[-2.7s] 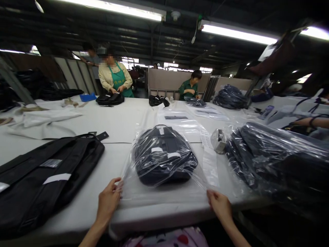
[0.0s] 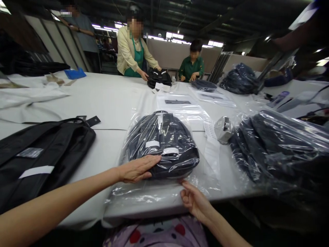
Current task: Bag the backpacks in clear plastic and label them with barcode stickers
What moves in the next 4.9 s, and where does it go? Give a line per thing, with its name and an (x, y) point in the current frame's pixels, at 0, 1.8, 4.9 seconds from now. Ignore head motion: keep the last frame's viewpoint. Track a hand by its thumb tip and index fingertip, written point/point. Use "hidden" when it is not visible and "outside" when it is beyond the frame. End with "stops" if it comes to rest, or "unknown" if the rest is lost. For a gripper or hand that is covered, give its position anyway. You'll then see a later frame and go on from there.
right hand: (183, 184)/(180, 186) (194, 190)/(188, 182) (175, 134)/(172, 141)

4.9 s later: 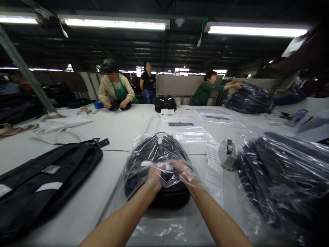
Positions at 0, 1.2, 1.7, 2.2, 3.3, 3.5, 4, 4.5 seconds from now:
clear plastic bag: (158, 180) (154, 178) (153, 179) (153, 178) (146, 183) (152, 180) (157, 176) (157, 175)
right hand: (167, 157)/(164, 164) (165, 159)/(165, 159) (165, 159)/(165, 159) (168, 158)/(174, 154) (165, 194)/(165, 189) (165, 205)/(164, 202) (170, 217)/(165, 211) (171, 209)/(170, 214)

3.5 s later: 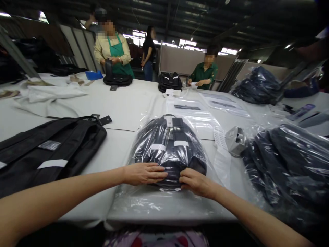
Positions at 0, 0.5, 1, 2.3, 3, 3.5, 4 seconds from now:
clear plastic bag: (167, 163) (169, 159) (169, 158) (171, 162) (171, 160) (169, 152) (169, 151)
left hand: (155, 183)/(167, 182) (145, 189)/(154, 188) (157, 213)/(162, 187) (154, 189)/(153, 195) (155, 191)/(153, 195) (151, 182)/(152, 184) (154, 163)/(151, 172)
right hand: (182, 187)/(180, 184) (185, 197)/(178, 190) (186, 190)/(185, 194) (201, 204)/(197, 190) (194, 191)/(188, 188) (192, 175)/(187, 173) (188, 163)/(187, 169)

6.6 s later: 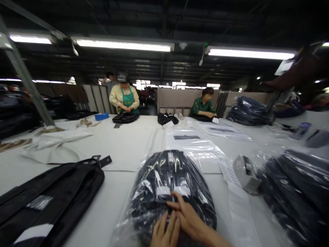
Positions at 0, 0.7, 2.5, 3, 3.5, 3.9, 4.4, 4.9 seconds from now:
left hand: (180, 240)/(179, 222) outside/(184, 223) unknown
right hand: (176, 208)/(169, 192) (227, 228)/(222, 232) unknown

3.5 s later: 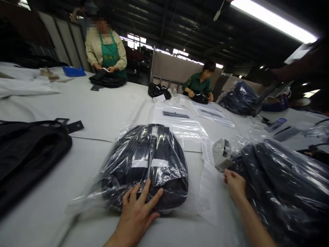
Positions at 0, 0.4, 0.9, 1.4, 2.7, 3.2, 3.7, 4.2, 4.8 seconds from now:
black backpack with white strap wraps: (145, 169) (148, 167) (148, 167) (150, 169) hidden hidden (152, 170) (150, 173) (143, 172)
clear plastic bag: (143, 170) (147, 169) (147, 169) (150, 170) hidden hidden (153, 170) (154, 173) (149, 172)
left hand: (162, 213)/(164, 190) (162, 213)/(163, 190) (159, 212)/(163, 190) (153, 217)/(158, 195) unknown
right hand: (226, 163)/(225, 168) (180, 193)/(180, 199) (169, 187)/(168, 176) (141, 186)/(139, 178) unknown

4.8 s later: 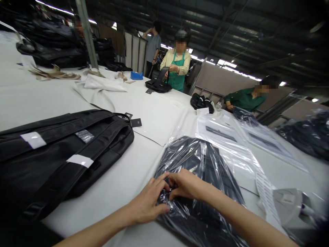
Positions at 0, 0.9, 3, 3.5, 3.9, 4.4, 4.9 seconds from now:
black backpack with white strap wraps: (198, 192) (191, 185) (163, 177) (171, 157) stops
clear plastic bag: (197, 192) (187, 185) (162, 175) (168, 156) stops
strip of barcode stickers: (267, 200) (267, 200) (267, 200) (272, 228) (269, 222) (286, 227) (294, 232)
left hand: (170, 211)/(170, 194) (171, 162)/(162, 164) unknown
right hand: (171, 198)/(173, 187) (239, 201)/(231, 199) (225, 232)/(228, 212) (301, 228)/(298, 231) (277, 230)/(280, 232) (299, 246)/(295, 239) outside/(307, 244)

